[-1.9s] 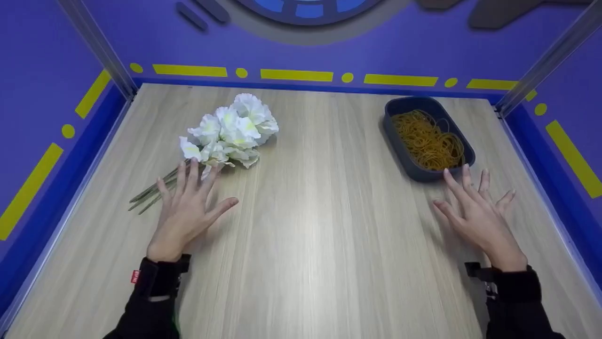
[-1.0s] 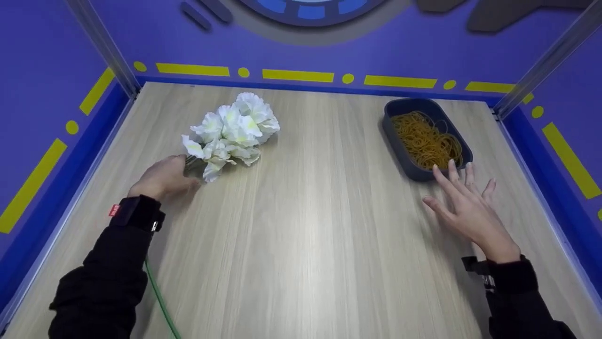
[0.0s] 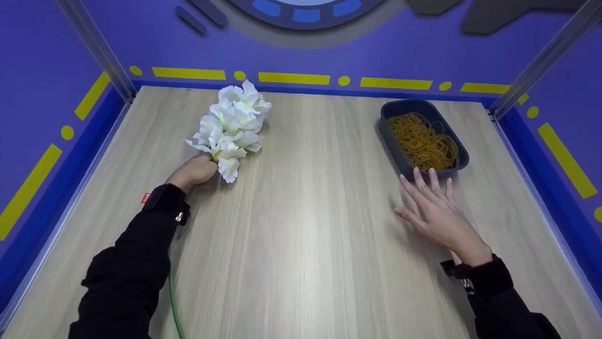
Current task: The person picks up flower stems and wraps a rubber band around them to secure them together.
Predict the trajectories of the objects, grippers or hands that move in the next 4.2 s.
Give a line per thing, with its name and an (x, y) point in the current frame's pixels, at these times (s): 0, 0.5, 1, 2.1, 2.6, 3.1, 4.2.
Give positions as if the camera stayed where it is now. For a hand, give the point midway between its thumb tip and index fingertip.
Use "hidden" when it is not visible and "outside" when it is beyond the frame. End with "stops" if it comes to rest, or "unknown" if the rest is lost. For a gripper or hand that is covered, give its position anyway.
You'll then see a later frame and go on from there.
bunch of white flowers with green stems: (222, 145) (233, 121) (258, 133) (248, 149) (233, 147) stops
left hand: (222, 169) (252, 150) (285, 153) (279, 167) (266, 162) stops
right hand: (402, 198) (387, 196) (338, 203) (324, 222) (366, 185) (433, 156) (442, 142)

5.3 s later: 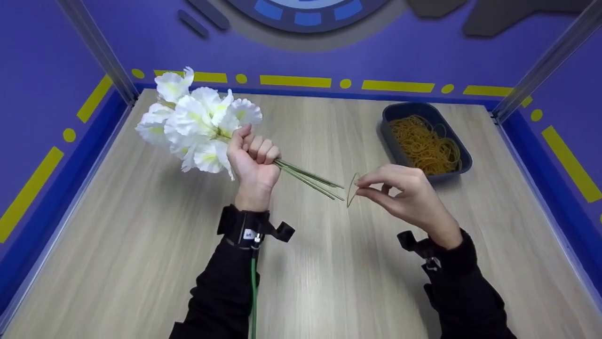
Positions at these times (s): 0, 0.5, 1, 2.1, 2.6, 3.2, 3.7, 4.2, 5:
bunch of white flowers with green stems: (215, 135) (228, 137) (242, 138) (255, 141) (274, 144) (288, 149) (251, 148) (224, 147) (283, 138)
yellow-brown rubber band: (352, 189) (345, 205) (348, 205) (356, 202) (352, 209) (353, 203) (327, 195) (310, 196) (351, 194)
left hand: (251, 143) (261, 149) (276, 152) (287, 157) (305, 164) (319, 171) (285, 162) (262, 155) (311, 163)
right hand: (363, 194) (354, 198) (353, 197) (361, 188) (352, 191) (356, 173) (325, 193) (316, 224) (380, 163)

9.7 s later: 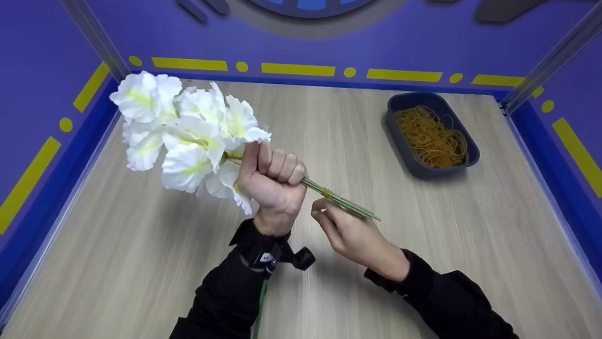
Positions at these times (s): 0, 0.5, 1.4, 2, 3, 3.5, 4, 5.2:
bunch of white flowers with green stems: (214, 152) (186, 152) (183, 151) (181, 152) (179, 142) (181, 139) (178, 142) (180, 151)
yellow-brown rubber band: (326, 193) (312, 183) (311, 177) (312, 174) (309, 182) stops
left hand: (262, 161) (239, 154) (236, 154) (236, 154) (235, 154) (237, 152) (233, 151) (219, 151)
right hand: (318, 217) (335, 218) (367, 201) (382, 191) (378, 203) (377, 206) (372, 212) (345, 218)

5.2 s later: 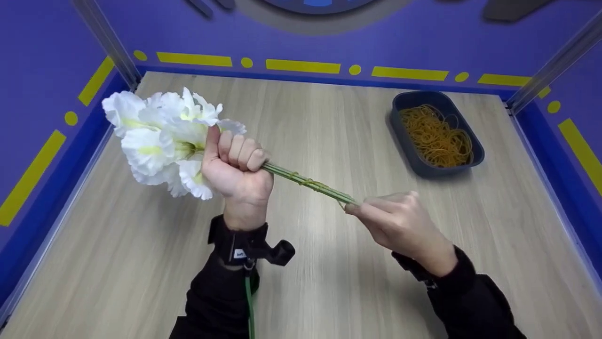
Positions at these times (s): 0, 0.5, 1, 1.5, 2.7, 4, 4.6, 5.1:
bunch of white flowers with green stems: (186, 147) (143, 153) (150, 147) (154, 144) (255, 134) (325, 93) (341, 104) (333, 137)
yellow-brown rubber band: (314, 185) (314, 184) (312, 186) (311, 187) (344, 215) (340, 195) (338, 196) (331, 208)
left hand: (225, 147) (206, 153) (211, 153) (216, 152) (293, 154) (350, 148) (342, 165) (332, 181)
right hand: (350, 216) (359, 221) (367, 211) (367, 208) (349, 217) (341, 212) (340, 211) (336, 218)

